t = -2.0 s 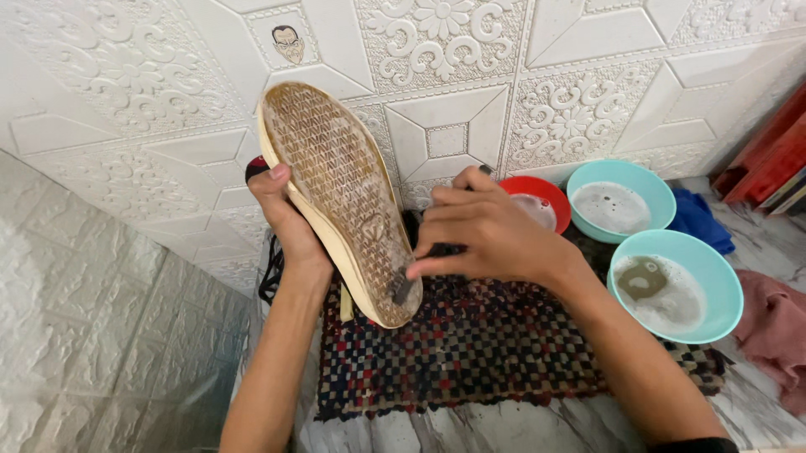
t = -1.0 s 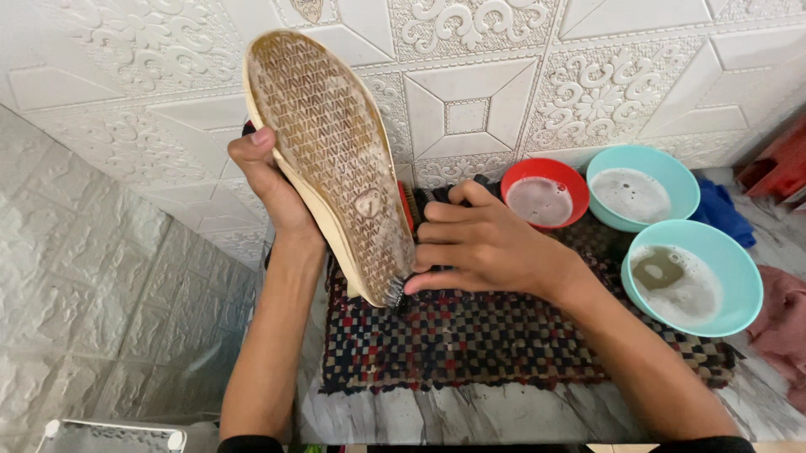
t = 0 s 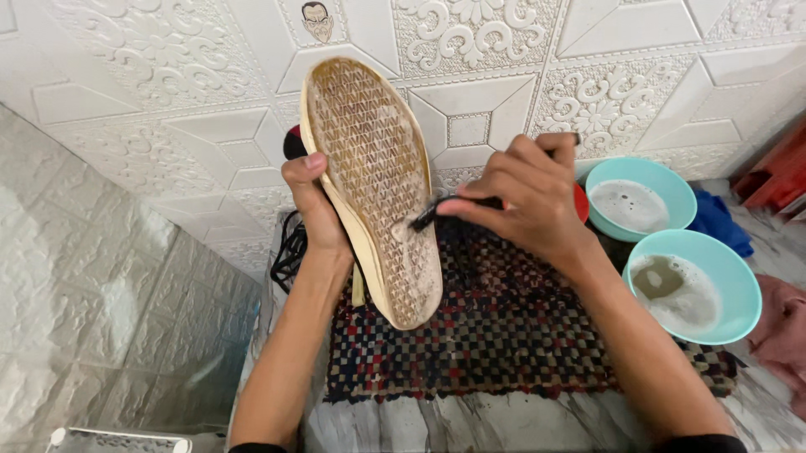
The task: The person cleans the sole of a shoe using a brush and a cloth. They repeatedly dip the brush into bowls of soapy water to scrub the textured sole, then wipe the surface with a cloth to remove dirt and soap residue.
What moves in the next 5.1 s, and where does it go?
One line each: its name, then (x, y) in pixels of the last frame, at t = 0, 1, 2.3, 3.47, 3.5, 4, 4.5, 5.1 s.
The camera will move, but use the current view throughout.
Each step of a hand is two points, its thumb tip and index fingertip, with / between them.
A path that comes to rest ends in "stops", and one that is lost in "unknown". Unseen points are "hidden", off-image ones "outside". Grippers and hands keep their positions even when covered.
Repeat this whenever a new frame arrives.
black sneaker with tan sole: (370, 191) (397, 205) (413, 216) (461, 256) (462, 258) (457, 251) (395, 200) (306, 162)
small black brush: (485, 201) (493, 221) (483, 222) (557, 132) (547, 136) (546, 144) (451, 233) (499, 175)
left hand: (328, 162)/(345, 124) (362, 180)/(396, 145) (401, 169)/(411, 173) (454, 219)/(442, 231) (457, 220)/(443, 231) (438, 201)/(435, 199) (356, 160)/(385, 147) (281, 158)/(285, 129)
right hand: (435, 235)/(464, 215) (440, 245)/(465, 228) (436, 242)/(462, 225) (504, 136)/(535, 139) (496, 141)/(526, 143) (494, 144)/(522, 149) (403, 262)/(433, 251) (478, 202)/(490, 168)

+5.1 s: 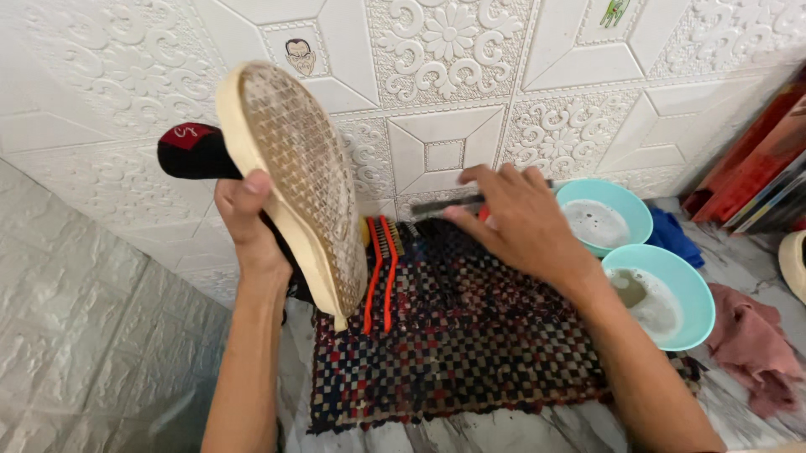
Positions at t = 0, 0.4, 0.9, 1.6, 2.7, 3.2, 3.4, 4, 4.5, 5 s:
black sneaker with tan sole: (290, 189) (339, 194) (375, 218) (373, 224) (332, 205) (350, 201) (363, 214) (437, 267) (359, 208) (342, 203)
small black brush: (476, 199) (627, 194) (638, 194) (622, 221) (542, 267) (471, 270) (471, 270) hidden hidden hidden
pink cloth: (752, 342) (752, 342) (752, 342) (752, 342) (752, 342) (752, 342) (752, 342) (622, 189) (418, 329) (381, 303)
left hand: (266, 186)/(268, 157) (367, 219)/(323, 208) (353, 239)/(326, 230) (321, 203)/(327, 210) (275, 179)/(298, 164) (296, 180)/(324, 158) (313, 180)/(344, 158) (399, 233)/(410, 241) (310, 196)/(341, 172) (296, 188)/(325, 157)
right hand: (457, 224)/(466, 191) (636, 214)/(623, 203) (635, 212)/(630, 197) (625, 240)/(616, 218) (548, 302)/(548, 280) (609, 257)/(616, 244) (720, 313)/(745, 284) (610, 212)/(615, 169) (431, 321)/(404, 296) (381, 337)/(361, 330)

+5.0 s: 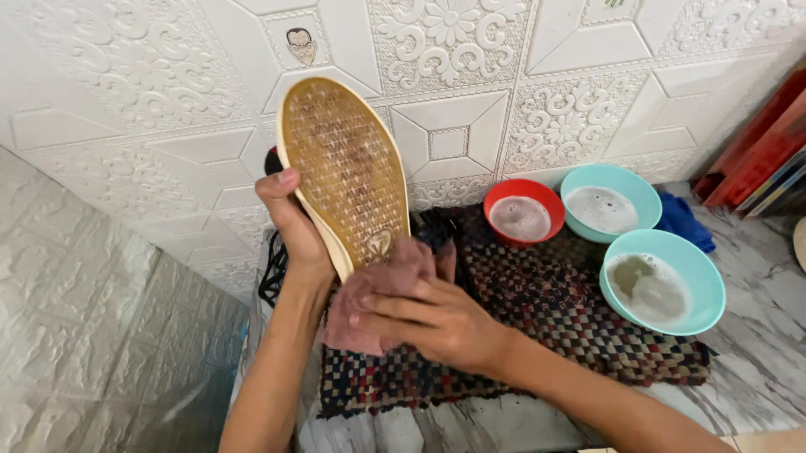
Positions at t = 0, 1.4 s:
black sneaker with tan sole: (345, 195) (382, 207)
pink cloth: (384, 292) (410, 268)
left hand: (300, 181)/(327, 150) (336, 199)/(358, 179)
right hand: (385, 326)/(365, 319) (412, 272)/(415, 269)

